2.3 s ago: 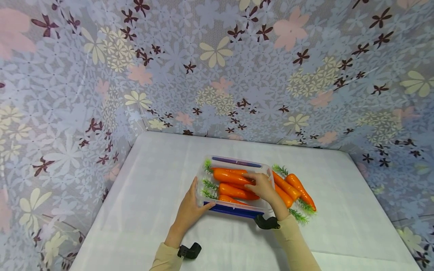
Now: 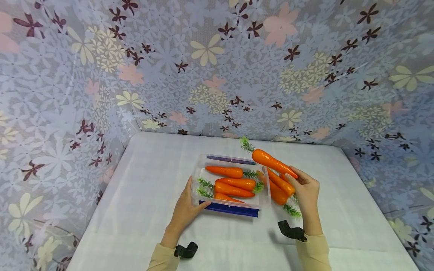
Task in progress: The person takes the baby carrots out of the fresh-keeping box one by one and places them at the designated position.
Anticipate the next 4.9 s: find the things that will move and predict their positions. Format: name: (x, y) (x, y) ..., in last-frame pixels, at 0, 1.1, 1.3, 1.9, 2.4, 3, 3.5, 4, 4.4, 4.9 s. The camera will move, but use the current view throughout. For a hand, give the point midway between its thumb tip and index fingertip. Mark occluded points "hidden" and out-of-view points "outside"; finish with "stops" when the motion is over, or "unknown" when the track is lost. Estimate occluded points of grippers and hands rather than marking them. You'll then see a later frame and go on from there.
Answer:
orange carrot with green leaves: (273, 163) (293, 170) (295, 171) (302, 175) (303, 179) (301, 181) stops
right hand: (291, 169) (311, 178) (314, 180) (320, 185) (320, 189) (317, 193) (317, 195) (318, 194) (316, 190) (305, 181)

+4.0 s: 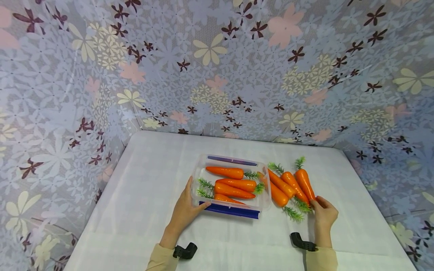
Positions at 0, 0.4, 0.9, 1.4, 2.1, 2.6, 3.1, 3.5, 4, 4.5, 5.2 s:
right hand: (318, 197) (317, 192) (306, 183) (293, 174) (262, 173) (247, 177) (244, 183) (242, 188) stops

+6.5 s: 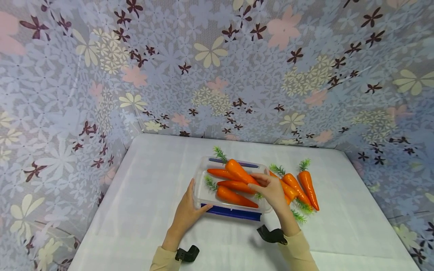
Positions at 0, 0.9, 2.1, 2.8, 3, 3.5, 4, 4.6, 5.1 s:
orange carrot with green leaves: (242, 174) (272, 172) (301, 181) (306, 187) (307, 187) (309, 188) (316, 187) stops
right hand: (254, 179) (282, 177) (310, 185) (314, 190) (315, 191) (316, 193) (318, 191) (302, 178) (280, 173)

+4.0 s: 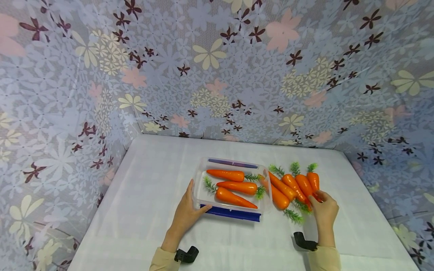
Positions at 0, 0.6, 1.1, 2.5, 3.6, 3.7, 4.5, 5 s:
orange carrot with green leaves: (239, 187) (239, 187) (239, 187) (239, 187) (237, 187) (237, 187) (235, 187) (235, 177)
right hand: (317, 192) (301, 179) (280, 174) (250, 177) (249, 184) (250, 185) (247, 186) (247, 179)

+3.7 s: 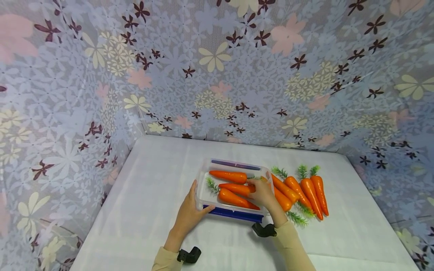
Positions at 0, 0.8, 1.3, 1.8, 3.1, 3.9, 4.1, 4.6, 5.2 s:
orange carrot with green leaves: (239, 189) (238, 188) (238, 179) (249, 170) (293, 178) (297, 184) (298, 185) (300, 185) (308, 188)
right hand: (252, 187) (250, 188) (250, 180) (260, 174) (302, 183) (308, 189) (309, 190) (310, 188) (300, 183)

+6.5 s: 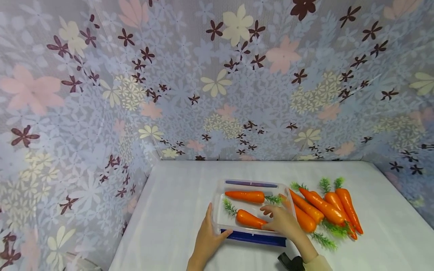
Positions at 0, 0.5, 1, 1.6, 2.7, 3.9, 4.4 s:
orange carrot with green leaves: (255, 221) (255, 221) (255, 222) (253, 221) (252, 213) (299, 187) (328, 191)
right hand: (264, 219) (266, 223) (268, 224) (268, 225) (266, 210) (316, 193) (342, 198)

